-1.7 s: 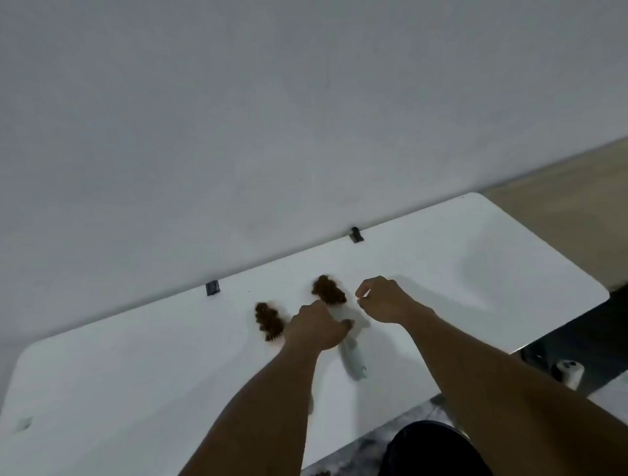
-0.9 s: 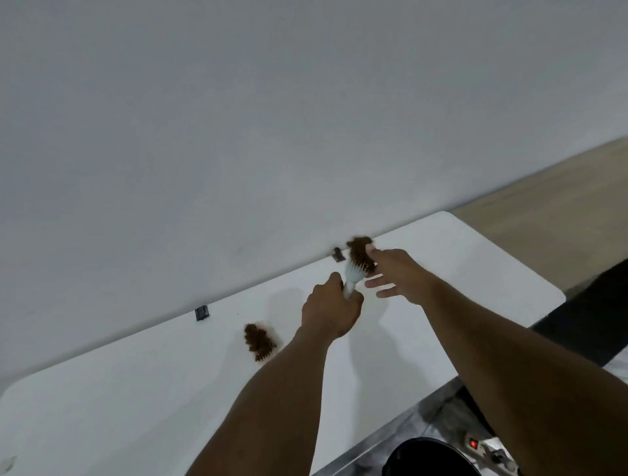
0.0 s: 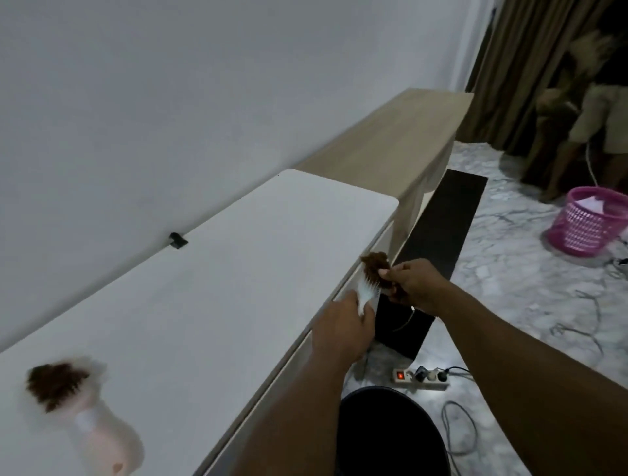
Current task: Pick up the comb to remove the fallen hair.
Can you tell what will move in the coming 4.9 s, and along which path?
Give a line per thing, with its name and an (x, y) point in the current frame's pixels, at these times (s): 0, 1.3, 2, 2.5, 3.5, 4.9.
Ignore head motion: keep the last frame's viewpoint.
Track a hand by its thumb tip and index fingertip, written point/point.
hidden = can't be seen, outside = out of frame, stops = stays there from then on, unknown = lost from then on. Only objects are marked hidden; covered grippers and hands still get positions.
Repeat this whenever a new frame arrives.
light blue hairbrush: (364, 299) (377, 475) outside outside outside outside
brown hair clump: (376, 268) (402, 446) (399, 475) (390, 458) (388, 461) (391, 463)
left hand: (370, 300)/(357, 305) outside/(370, 460) outside outside stops
right hand: (380, 276)/(388, 282) (399, 420)/(403, 420) (400, 453)/(408, 449) (400, 453)/(403, 458) (380, 463)/(385, 450) (386, 456)/(387, 454)

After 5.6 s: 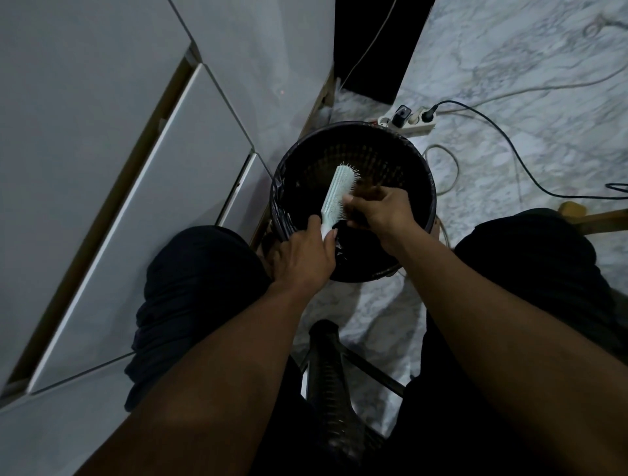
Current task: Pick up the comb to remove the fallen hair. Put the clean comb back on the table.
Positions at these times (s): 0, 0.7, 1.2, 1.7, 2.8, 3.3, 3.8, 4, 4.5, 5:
light blue hairbrush: (329, 220) (322, 217) (330, 217) (338, 221) (342, 234) (338, 229) (335, 227) (336, 221) (288, 8) hidden
left hand: (334, 229)/(317, 229) (328, 226)/(311, 229) (335, 226)/(318, 228) (341, 229)/(325, 231) (342, 239)/(328, 245) (340, 234)/(326, 245) (336, 231)/(322, 244) (338, 224)/(322, 240) (307, 35)/(265, 88) unknown
right hand: (343, 198)/(349, 196) (375, 183)/(371, 187) (359, 178)/(355, 187) (365, 180)/(357, 204) (398, 169)/(380, 190) (345, 187)/(357, 187) (387, 187)/(386, 191) (360, 204)/(370, 199) outside unknown

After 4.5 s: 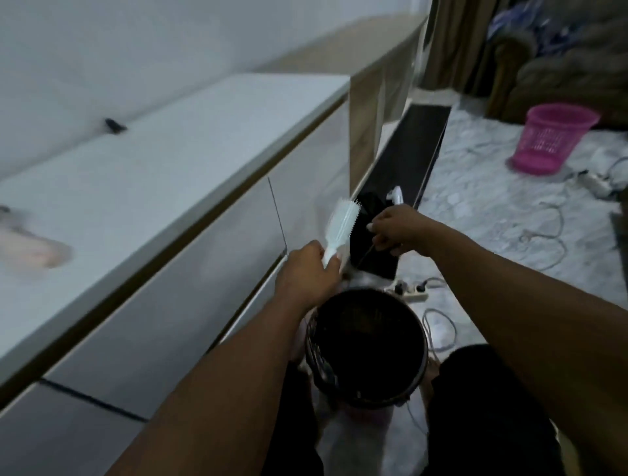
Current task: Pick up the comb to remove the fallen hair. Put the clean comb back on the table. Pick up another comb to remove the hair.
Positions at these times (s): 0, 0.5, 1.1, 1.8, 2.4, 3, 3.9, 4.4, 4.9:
light blue hairbrush: (333, 245) (118, 76) outside outside outside outside outside hidden hidden
pink hairbrush: (14, 241) (14, 241) (14, 241) (14, 241) (14, 241) outside (158, 127) (340, 248) (355, 344)
brown hair clump: hidden outside outside outside outside outside (146, 37) (351, 198) (363, 312)
left hand: (338, 252)/(323, 266) (119, 76)/(112, 112) outside outside outside outside (172, 117)/(145, 117) (354, 246)/(333, 244) (365, 340)/(354, 349)
right hand: (369, 227)/(370, 232) (217, 36)/(234, 49) outside outside outside/(21, 177) (44, 193)/(50, 190) (198, 31)/(226, 69) (357, 206)/(366, 221) (369, 320)/(374, 326)

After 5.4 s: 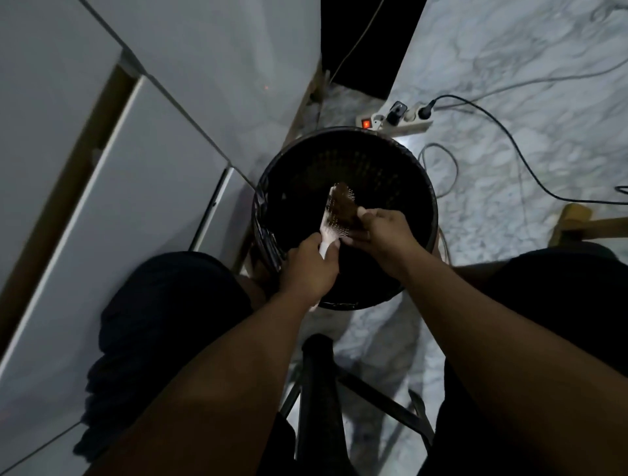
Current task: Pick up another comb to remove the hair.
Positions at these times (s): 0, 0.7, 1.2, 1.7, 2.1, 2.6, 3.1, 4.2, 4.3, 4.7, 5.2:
pink hairbrush: (327, 243) (320, 246) (323, 243) (328, 241) (319, 243) (318, 238) (323, 238) (312, 239) (312, 237) (325, 237) (316, 235)
brown hair clump: (342, 205) (333, 204) (345, 205) (350, 202) (337, 198) (348, 198) (355, 202) hidden hidden hidden hidden
left hand: (339, 238)/(327, 255) (331, 240)/(317, 255) (334, 241)/(319, 252) (336, 241)/(322, 248) (325, 238)/(315, 248) (327, 235)/(315, 245) (332, 236)/(319, 245) (318, 238)/(306, 243) (319, 236)/(307, 243) (332, 236)/(319, 249) (324, 233)/(312, 242)
right hand: (359, 210)/(352, 220) (343, 198)/(349, 210) (350, 192)/(352, 205) (348, 182)/(352, 193) (316, 208)/(330, 192) (353, 191)/(354, 191) (356, 191)/(359, 192) (363, 194)/(358, 192) (359, 196)/(361, 194) (340, 168)/(332, 186) (355, 186)/(361, 214)

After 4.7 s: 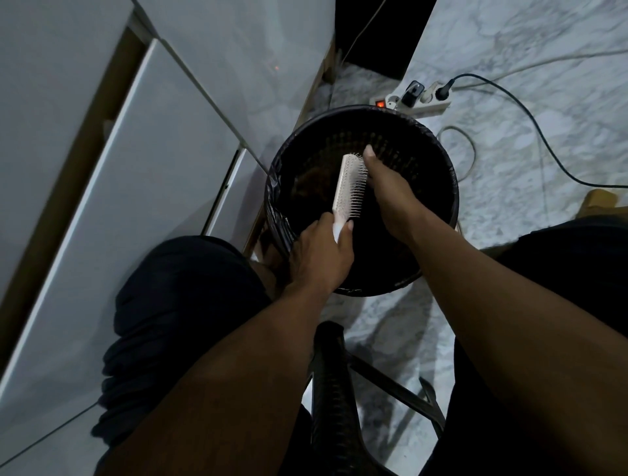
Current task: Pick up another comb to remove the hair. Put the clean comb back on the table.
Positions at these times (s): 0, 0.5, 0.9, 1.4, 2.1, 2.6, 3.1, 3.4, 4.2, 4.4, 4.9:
pink hairbrush: (341, 221) (331, 219) (336, 224) (339, 225) (331, 218) (281, 189) hidden hidden hidden hidden hidden
left hand: (348, 220)/(334, 233) (340, 217)/(327, 226) (342, 219)/(337, 236) (346, 218)/(340, 241) (342, 213)/(323, 228) (301, 173)/(261, 202) unknown
right hand: (358, 147)/(348, 167) (372, 168)/(378, 197) (332, 186)/(349, 167) (342, 184)/(355, 176) (404, 167)/(400, 176) (416, 47)/(397, 49) unknown

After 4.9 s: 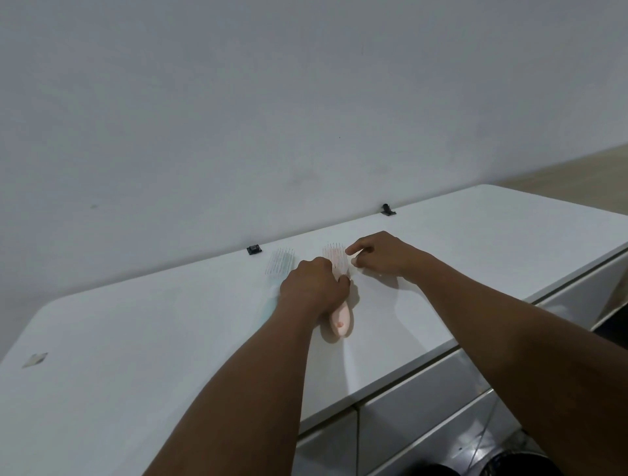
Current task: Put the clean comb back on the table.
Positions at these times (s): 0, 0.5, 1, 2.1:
light blue hairbrush: (276, 289) (276, 289) (285, 284) (282, 302)
pink hairbrush: (339, 289) (339, 288) (338, 290) (328, 281)
left hand: (343, 272)/(326, 276) (344, 270)/(322, 275) (284, 286)/(275, 280) (282, 255)/(267, 255)
right hand: (358, 262)/(345, 255) (356, 263)/(348, 255) (330, 291)/(355, 290) (340, 256)/(352, 259)

